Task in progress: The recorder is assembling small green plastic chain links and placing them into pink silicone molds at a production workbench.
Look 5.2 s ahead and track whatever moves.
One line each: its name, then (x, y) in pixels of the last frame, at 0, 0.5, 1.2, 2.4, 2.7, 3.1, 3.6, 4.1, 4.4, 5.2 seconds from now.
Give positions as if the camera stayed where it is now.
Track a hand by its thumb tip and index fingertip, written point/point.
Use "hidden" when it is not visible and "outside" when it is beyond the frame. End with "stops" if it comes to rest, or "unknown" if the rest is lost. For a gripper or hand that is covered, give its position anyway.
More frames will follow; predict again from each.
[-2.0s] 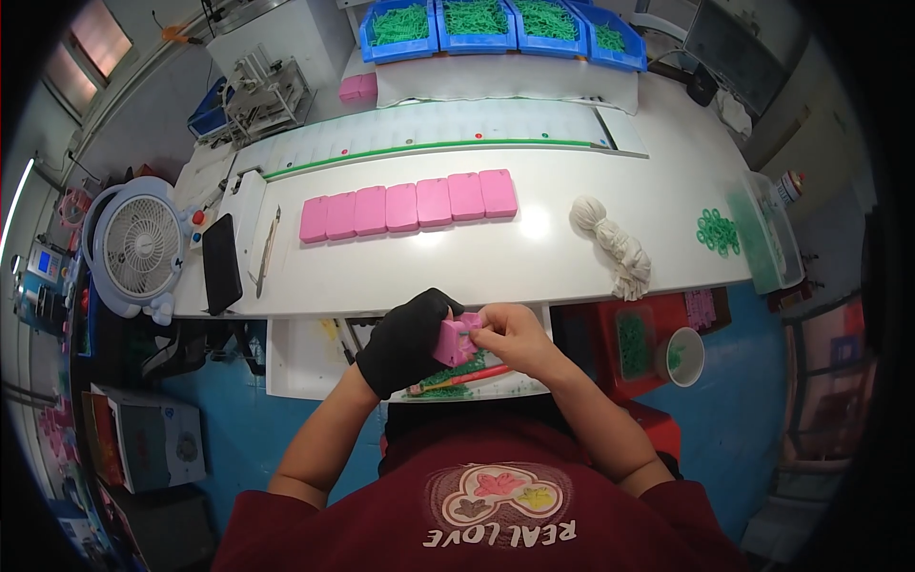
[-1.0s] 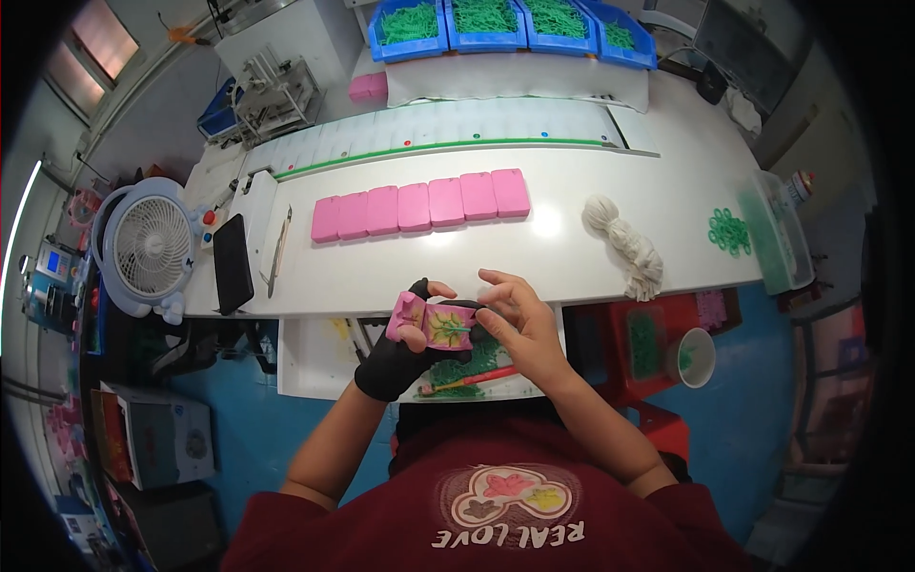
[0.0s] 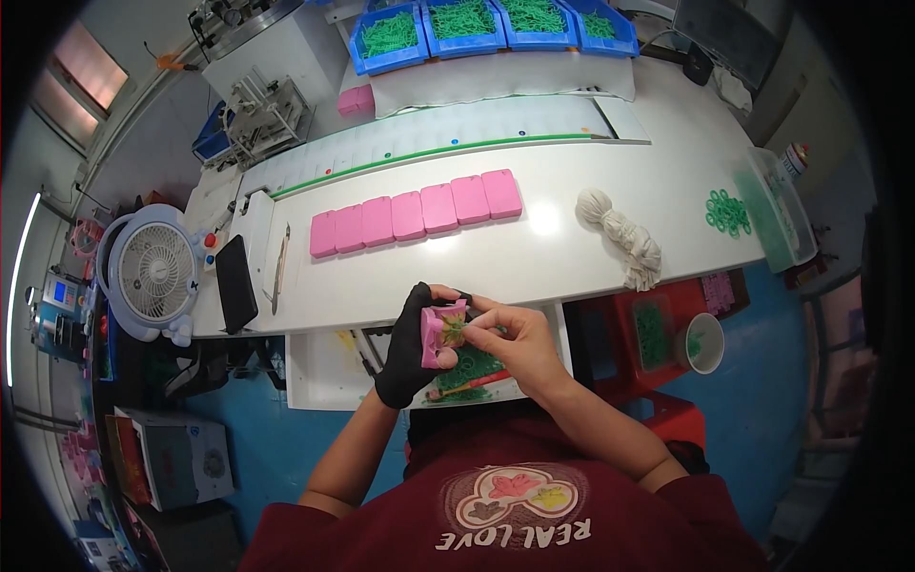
pink silicone mold: (442, 333) (371, 305) (401, 329) (409, 299) (426, 296) (429, 306) (434, 283) (460, 268) (452, 279) (442, 273)
green molded piece: (455, 330) (463, 320) hidden (502, 97) hidden hidden hidden hidden hidden hidden
white knotted cloth pouch: (620, 235) (620, 235) (620, 235) (620, 235) (620, 235) (620, 235) (620, 235) (577, 230) (497, 272) (601, 252)
left hand: (464, 359)/(451, 297) (382, 304)/(402, 295) (435, 329)/(434, 317) (412, 288)/(409, 291) (427, 288)/(417, 285) (428, 294)/(427, 288) (449, 310)/(416, 271) (466, 291)/(440, 257) (470, 298)/(441, 270) (450, 294)/(419, 270)
right hand: (465, 334)/(463, 335) (482, 322)/(476, 324) unknown

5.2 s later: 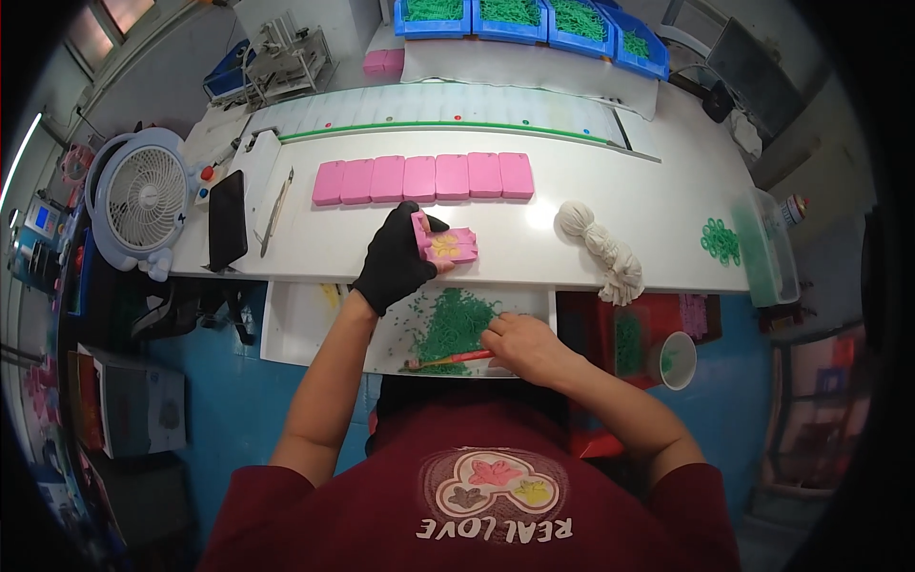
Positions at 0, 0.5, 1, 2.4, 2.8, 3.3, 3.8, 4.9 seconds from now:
pink silicone mold: (445, 243) (423, 249) (436, 249) (437, 247) (439, 248) (471, 205) (511, 248) (499, 269)
red-orange toothbrush: (455, 359) (493, 319) (498, 267) (478, 286) (501, 268) (464, 356) (473, 361) (473, 361)
left hand: (448, 266)/(423, 236) (435, 276)/(408, 237) (444, 276)/(421, 242) (440, 275)/(429, 239) (443, 273)/(416, 244) (480, 235)/(459, 212) (519, 283)/(510, 226) (484, 298)/(513, 237)
right hand: (495, 357)/(497, 344) (529, 345)/(523, 329) (514, 314)/(501, 267) (507, 318)/(489, 281) (519, 319)/(513, 275) (488, 361)/(491, 348) (524, 322)/(527, 307) (501, 253)/(500, 243)

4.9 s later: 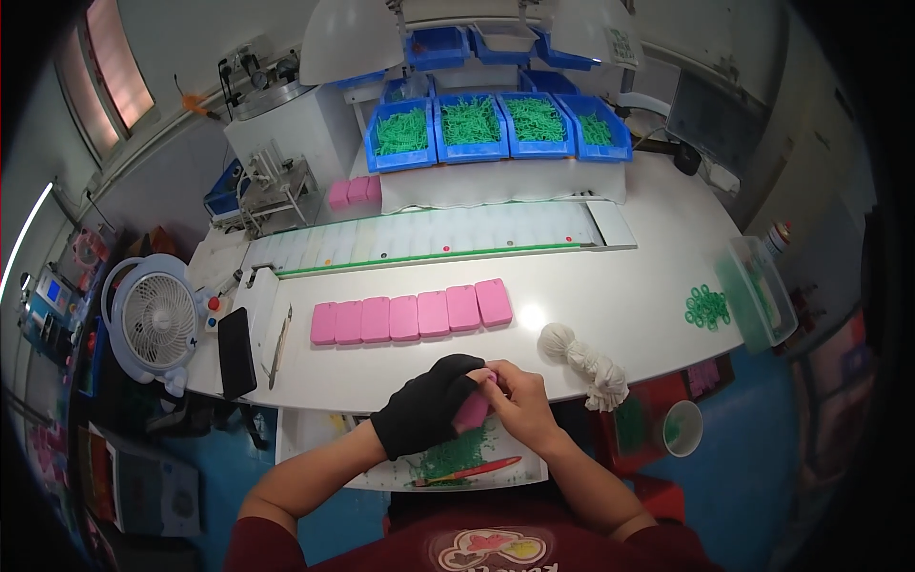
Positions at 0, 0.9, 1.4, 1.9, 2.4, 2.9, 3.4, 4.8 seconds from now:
pink silicone mold: (475, 403) (383, 234) (423, 231) (483, 224) (455, 225) (422, 230) stops
pink silicone mold: (493, 302) (493, 302) (493, 302) (493, 302) (493, 302) (523, 321) (469, 410) (461, 420)
left hand: (470, 422)/(488, 369) (385, 255)/(375, 224) (427, 251)/(416, 220) (487, 246)/(474, 218) (458, 242)/(438, 210) (525, 339)/(515, 302) (472, 428)/(481, 381) (486, 438)/(447, 395)
right hand: (481, 381)/(481, 369) (513, 374)/(512, 368) (510, 373)/(509, 367) (504, 379)/(506, 370) (505, 375)/(507, 367) (529, 370)/(526, 367) (485, 392)/(465, 393) (477, 404)/(457, 402)

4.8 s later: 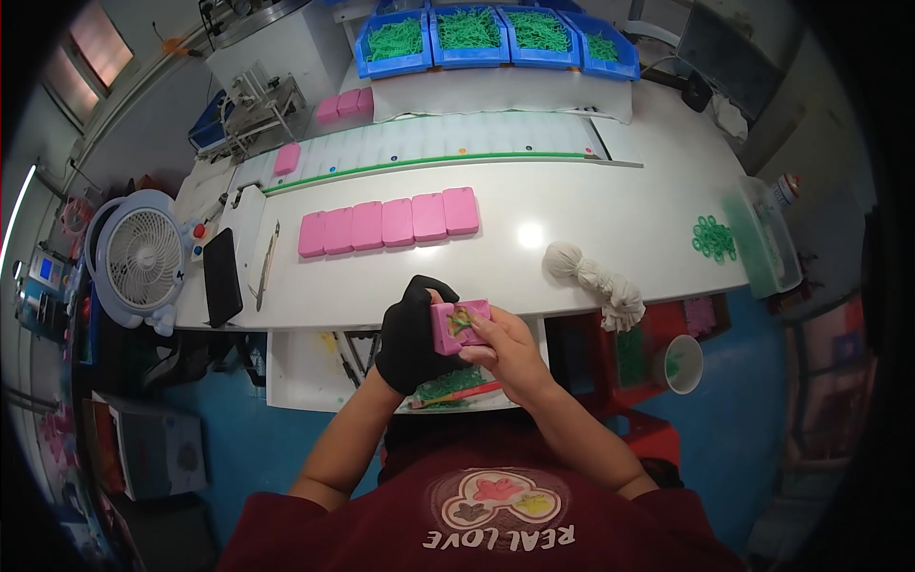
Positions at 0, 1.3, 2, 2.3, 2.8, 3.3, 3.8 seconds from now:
pink silicone mold: (462, 326) (396, 332) (446, 325) (425, 331) (430, 325) (406, 299) (407, 283)
green molded piece: (462, 322) (401, 332) (453, 329) (456, 342) (448, 332) (434, 295) (434, 281)
white knotted cloth pouch: (595, 282) (568, 270) (600, 249) stops
left hand: (488, 350)/(446, 301) (435, 365)/(384, 314) (476, 366)/(428, 299) (369, 326)/(446, 308) (422, 331)/(449, 307) (381, 317)/(422, 266) (371, 285)/(416, 254)
right hand: (478, 312)/(457, 311) (556, 301)/(563, 271) (469, 312)/(463, 316) (472, 324)/(471, 326) (467, 325)/(469, 321) (453, 311)/(460, 295) (441, 313)/(450, 305)

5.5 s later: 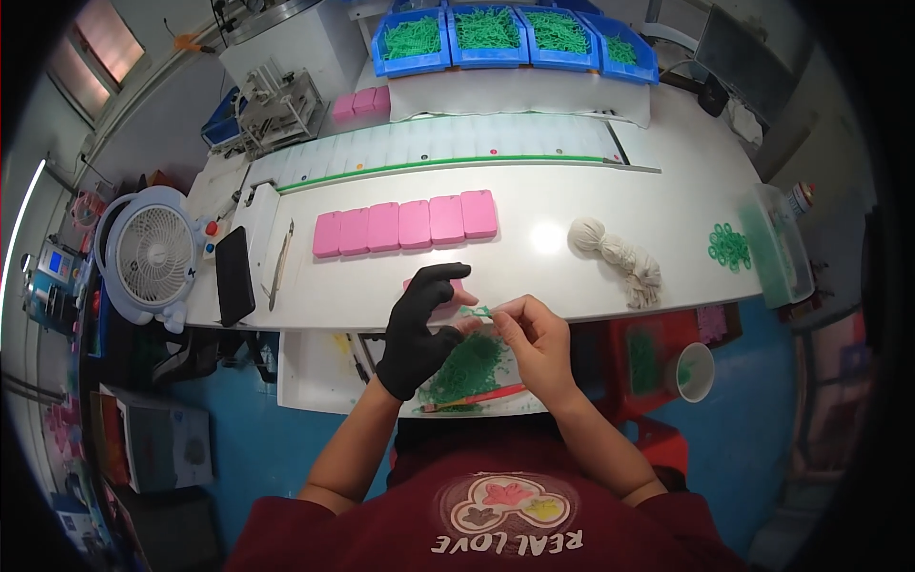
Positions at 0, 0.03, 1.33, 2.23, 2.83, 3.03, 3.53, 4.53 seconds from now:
green molded piece: (476, 312) (474, 313) (474, 322) (471, 329) stops
left hand: (478, 327)/(465, 291) (476, 330)/(467, 299) (463, 333)/(463, 318) (468, 342)/(469, 324) (468, 341)/(468, 326) (469, 341)/(469, 325) (469, 342)/(467, 323) (474, 347)/(468, 319)
right hand: (497, 314)/(494, 319) (495, 317)/(492, 321) (496, 326)/(498, 329) (488, 339)/(500, 340) (490, 333)/(496, 334) (489, 331)/(492, 333) (495, 325)/(490, 331) (495, 324)/(485, 329)

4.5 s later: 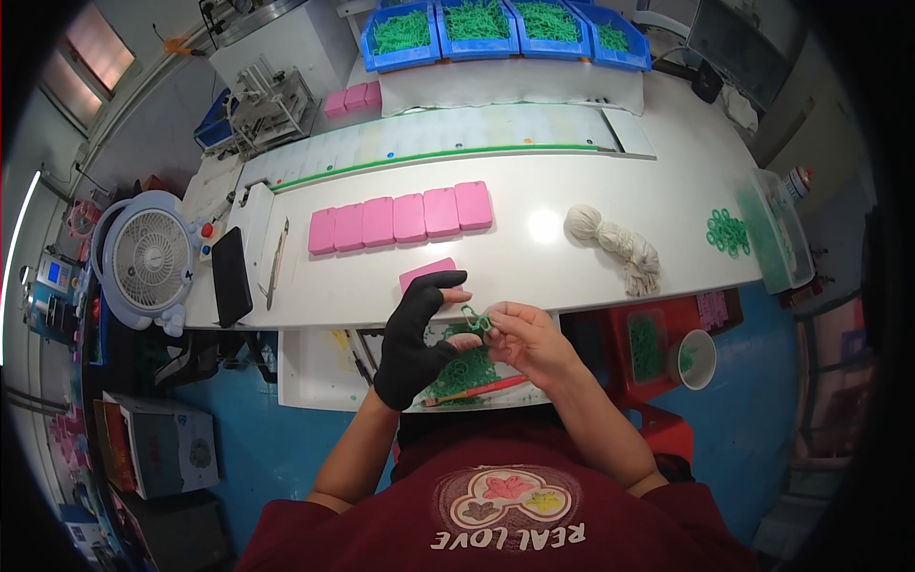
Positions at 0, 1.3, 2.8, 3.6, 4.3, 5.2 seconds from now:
pink silicone mold: (430, 279) (430, 279) (425, 277) (439, 277) (435, 278) (472, 300)
green molded piece: (476, 320) (476, 318) (768, 313) hidden hidden hidden
white knotted cloth pouch: (615, 245) (615, 245) (615, 245) (602, 240) (573, 244) (621, 248)
left hand: (475, 337)/(468, 308) (466, 333)/(466, 315) (419, 309)/(413, 256) (443, 302)/(418, 265) (448, 305)/(418, 274) (480, 306)/(463, 280)
right hand: (495, 313)/(485, 319) (494, 320)/(494, 314) (778, 319)/(776, 319) (618, 268)/(619, 233) (594, 258)/(591, 233) (493, 292)/(490, 288)

